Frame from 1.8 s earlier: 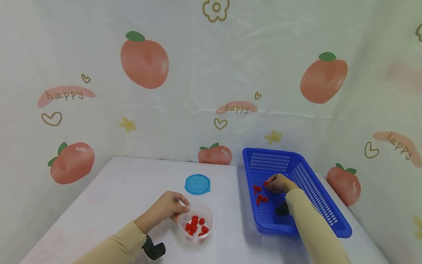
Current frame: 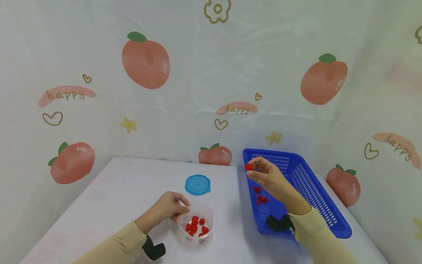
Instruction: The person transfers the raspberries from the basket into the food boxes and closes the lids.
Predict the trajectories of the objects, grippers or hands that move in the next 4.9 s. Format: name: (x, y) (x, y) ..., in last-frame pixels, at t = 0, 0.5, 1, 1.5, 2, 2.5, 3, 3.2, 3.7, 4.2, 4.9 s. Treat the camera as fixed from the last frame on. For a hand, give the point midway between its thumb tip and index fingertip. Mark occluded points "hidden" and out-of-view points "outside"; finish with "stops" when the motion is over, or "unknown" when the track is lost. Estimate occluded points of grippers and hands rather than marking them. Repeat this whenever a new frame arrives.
red raspberry: (249, 167) (236, 182) (219, 203) (212, 214) (210, 215) stops
right hand: (248, 171) (233, 186) (215, 207) (208, 218) (207, 218) stops

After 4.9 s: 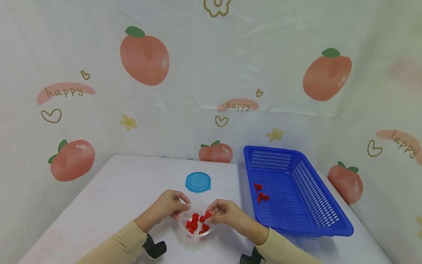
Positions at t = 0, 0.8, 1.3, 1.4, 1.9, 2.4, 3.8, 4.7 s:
right hand: (205, 218) (205, 218) (205, 219) (205, 219) (205, 218) (206, 219) (210, 217) (256, 159)

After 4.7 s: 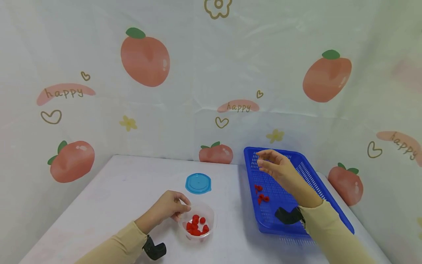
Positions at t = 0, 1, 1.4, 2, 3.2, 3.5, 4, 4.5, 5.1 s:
red raspberry: (266, 199) (266, 199) (266, 199) (266, 199) (267, 198) (268, 197) (267, 184) (267, 176) (260, 168)
right hand: (257, 160) (265, 186) (266, 198) (266, 202) (268, 201) (267, 200) (265, 188) (265, 179) (257, 171)

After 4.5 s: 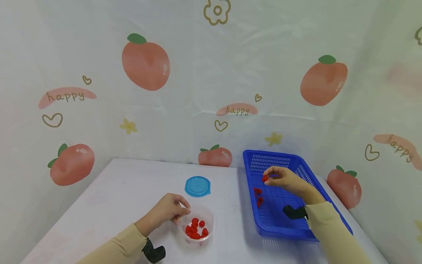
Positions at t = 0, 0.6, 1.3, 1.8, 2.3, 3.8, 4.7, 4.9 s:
red raspberry: (265, 178) (259, 169) (228, 193) (214, 212) (211, 218) hidden hidden hidden
right hand: (264, 182) (256, 173) (224, 196) (211, 216) (207, 222) stops

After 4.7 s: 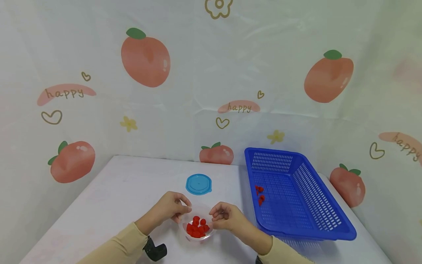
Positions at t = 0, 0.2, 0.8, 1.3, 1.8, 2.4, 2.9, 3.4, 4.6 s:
right hand: (207, 221) (208, 220) (217, 218) (246, 181) (266, 155) (263, 177) (262, 187) (260, 193) (263, 193)

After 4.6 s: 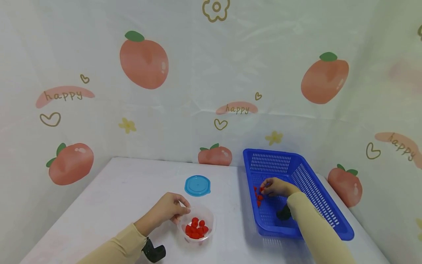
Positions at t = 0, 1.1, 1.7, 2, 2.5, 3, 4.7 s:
red raspberry: (261, 189) (264, 160) (258, 159) (245, 172) (221, 200) (211, 216) (209, 220)
right hand: (261, 194) (261, 164) (256, 161) (243, 175) (218, 203) (208, 219) (204, 225)

